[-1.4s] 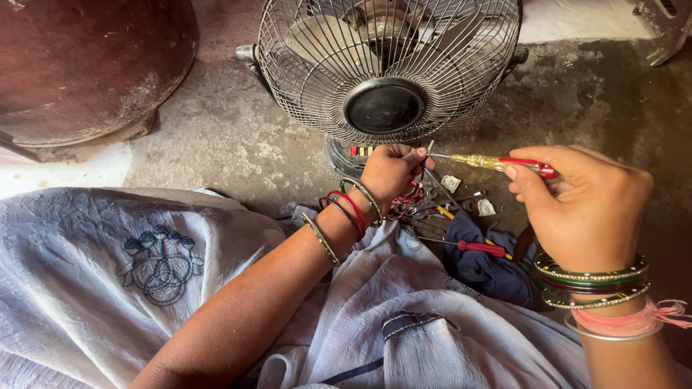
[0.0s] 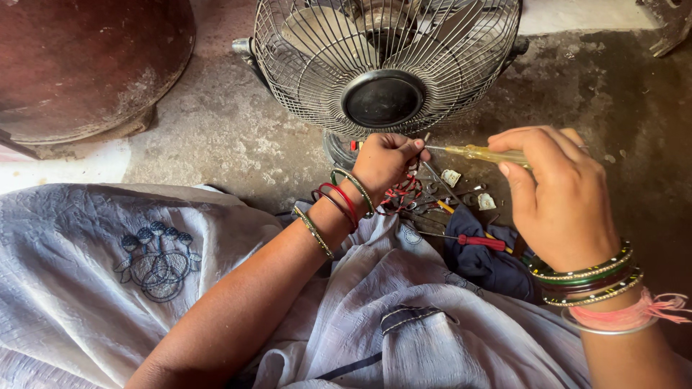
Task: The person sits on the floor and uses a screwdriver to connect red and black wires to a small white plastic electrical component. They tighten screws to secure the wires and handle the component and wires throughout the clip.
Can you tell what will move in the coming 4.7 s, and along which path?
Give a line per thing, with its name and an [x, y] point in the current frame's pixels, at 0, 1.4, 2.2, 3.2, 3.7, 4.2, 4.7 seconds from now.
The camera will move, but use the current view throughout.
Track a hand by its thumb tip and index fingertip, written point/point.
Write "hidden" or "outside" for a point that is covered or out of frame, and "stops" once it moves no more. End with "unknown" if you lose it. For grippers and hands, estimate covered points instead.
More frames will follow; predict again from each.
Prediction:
yellow tester screwdriver with red cap: [492, 155] [490, 168] [482, 166] [493, 168] [495, 169] [497, 172] [493, 184]
left hand: [420, 139]/[425, 159] [426, 139]/[430, 159] [425, 140]/[429, 157] [435, 147]/[435, 164] [435, 148]/[434, 166] [437, 149]/[438, 167] [419, 139]/[420, 159]
right hand: [502, 161]/[497, 142] [498, 155]/[499, 152] [491, 160]/[493, 153] [501, 169]/[504, 157] [494, 172]/[502, 160] [490, 178]/[494, 164] [488, 188]/[498, 179]

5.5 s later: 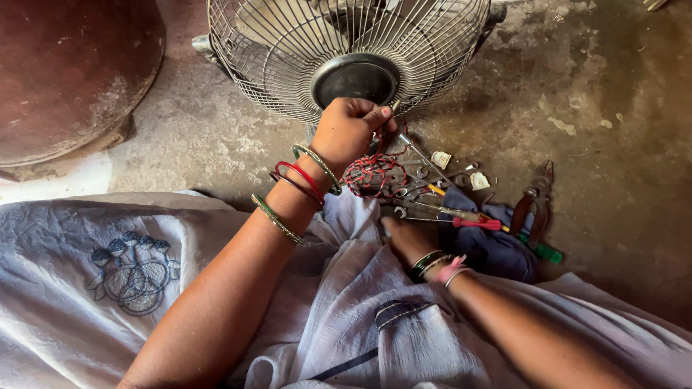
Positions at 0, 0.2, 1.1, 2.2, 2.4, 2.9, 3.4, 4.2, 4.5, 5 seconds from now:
left hand: [390, 108]/[392, 128] [389, 107]/[390, 127] [395, 106]/[396, 126] [393, 99]/[396, 121] [393, 95]/[395, 119] [387, 95]/[390, 118] [383, 100]/[386, 123] [392, 106]/[393, 127] [388, 105]/[389, 126] [391, 111]/[389, 129]
right hand: [383, 233]/[386, 222] [384, 236]/[381, 229] [341, 267]/[338, 257] [417, 199]/[413, 185] [426, 188]/[421, 184] [442, 182]/[439, 178] [520, 191]/[523, 186] [476, 160]/[478, 154] [470, 156]/[469, 153] [480, 141]/[478, 134]

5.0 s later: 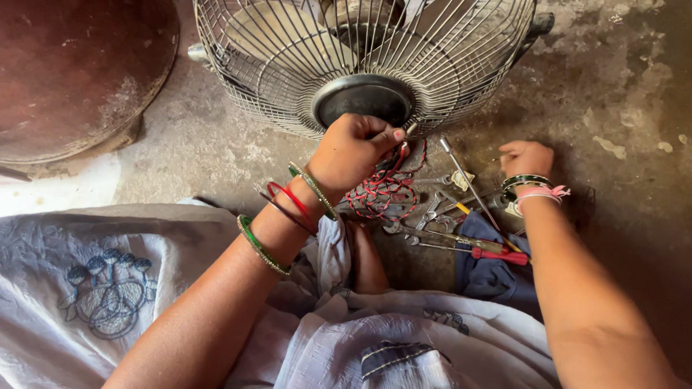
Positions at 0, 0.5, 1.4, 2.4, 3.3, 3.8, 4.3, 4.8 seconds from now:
red and black twisted wire: [384, 192] [380, 191] [377, 194] [390, 197] [403, 204] [405, 212] stops
left hand: [404, 134]/[401, 153] [398, 135]/[394, 152] [395, 134]/[391, 151] [407, 141]/[405, 159] [430, 159]/[433, 172] [429, 174]/[425, 192] [419, 164]/[425, 179] [414, 157]/[420, 173]
right hand: [505, 157]/[503, 150] [439, 205]/[436, 198] [454, 239]/[454, 225] [438, 190]/[436, 193] [463, 149]/[450, 146] [482, 134]/[476, 136] [456, 158]/[442, 157] [467, 140]/[463, 152]

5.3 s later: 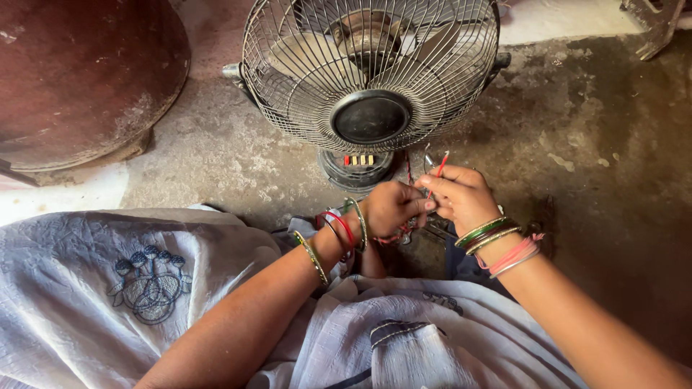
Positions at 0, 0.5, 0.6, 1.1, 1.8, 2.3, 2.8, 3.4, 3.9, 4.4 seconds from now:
left hand: [433, 207]/[420, 224] [427, 210]/[411, 223] [427, 213]/[410, 224] [419, 181]/[415, 189] [430, 198]/[421, 198] [430, 200]/[422, 201] [427, 201]/[419, 197] [419, 179]/[414, 187] [423, 165]/[428, 172] [424, 169]/[428, 177]
right hand: [430, 179]/[423, 185] [476, 155]/[469, 159] [445, 168]/[443, 172] [458, 156]/[454, 155] [457, 162]/[460, 153] [445, 171]/[446, 162] [434, 183]/[432, 174] [495, 151]/[488, 147] [448, 163]/[444, 164] [439, 178]/[433, 169]

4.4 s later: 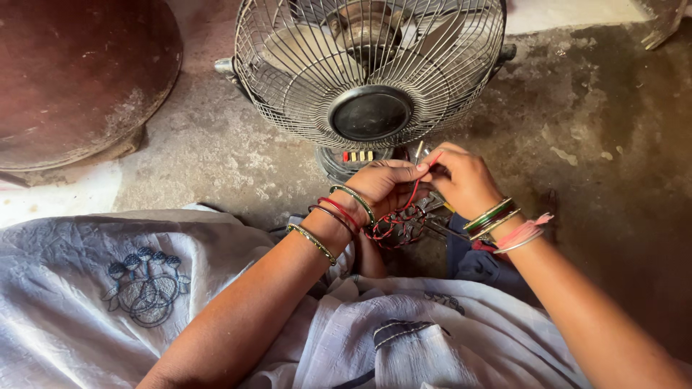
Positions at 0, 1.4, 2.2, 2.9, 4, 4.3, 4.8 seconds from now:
red and black twisted wire: [400, 221] [393, 210] [391, 210] [389, 213] [397, 212] [396, 218] [405, 215]
small metal plug pin: hidden [442, 153] [448, 155] [445, 159] [443, 166] [446, 173] [440, 178]
left hand: [419, 165]/[423, 174] [416, 160]/[414, 169] [418, 161]/[415, 167] [425, 171]/[420, 173] [428, 165]/[428, 169] [431, 175]/[426, 181] [431, 174]/[421, 180]
right hand: [434, 174]/[428, 166] [455, 150]/[448, 144] [459, 155]/[451, 144] [456, 153]/[445, 147] [454, 164]/[446, 157] [453, 176]/[445, 166] [450, 180]/[447, 170]

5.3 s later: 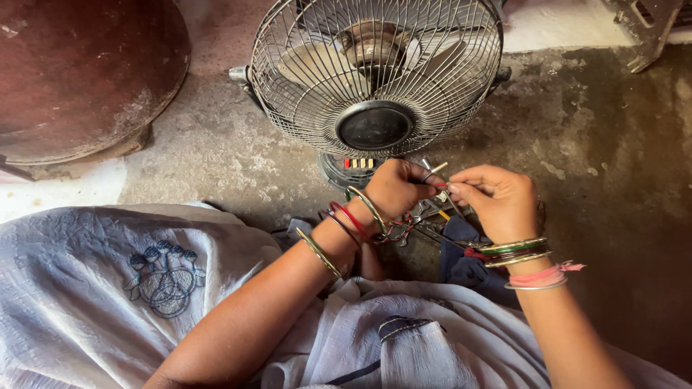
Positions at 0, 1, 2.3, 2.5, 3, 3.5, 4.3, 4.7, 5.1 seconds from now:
right hand: [455, 185]/[453, 177] [464, 175]/[457, 171] [467, 177]/[467, 169] [451, 178]/[453, 170] [452, 181]/[453, 173] [449, 184]/[444, 177] [456, 183]/[454, 177] [451, 188]/[449, 182] [450, 189]/[450, 185]

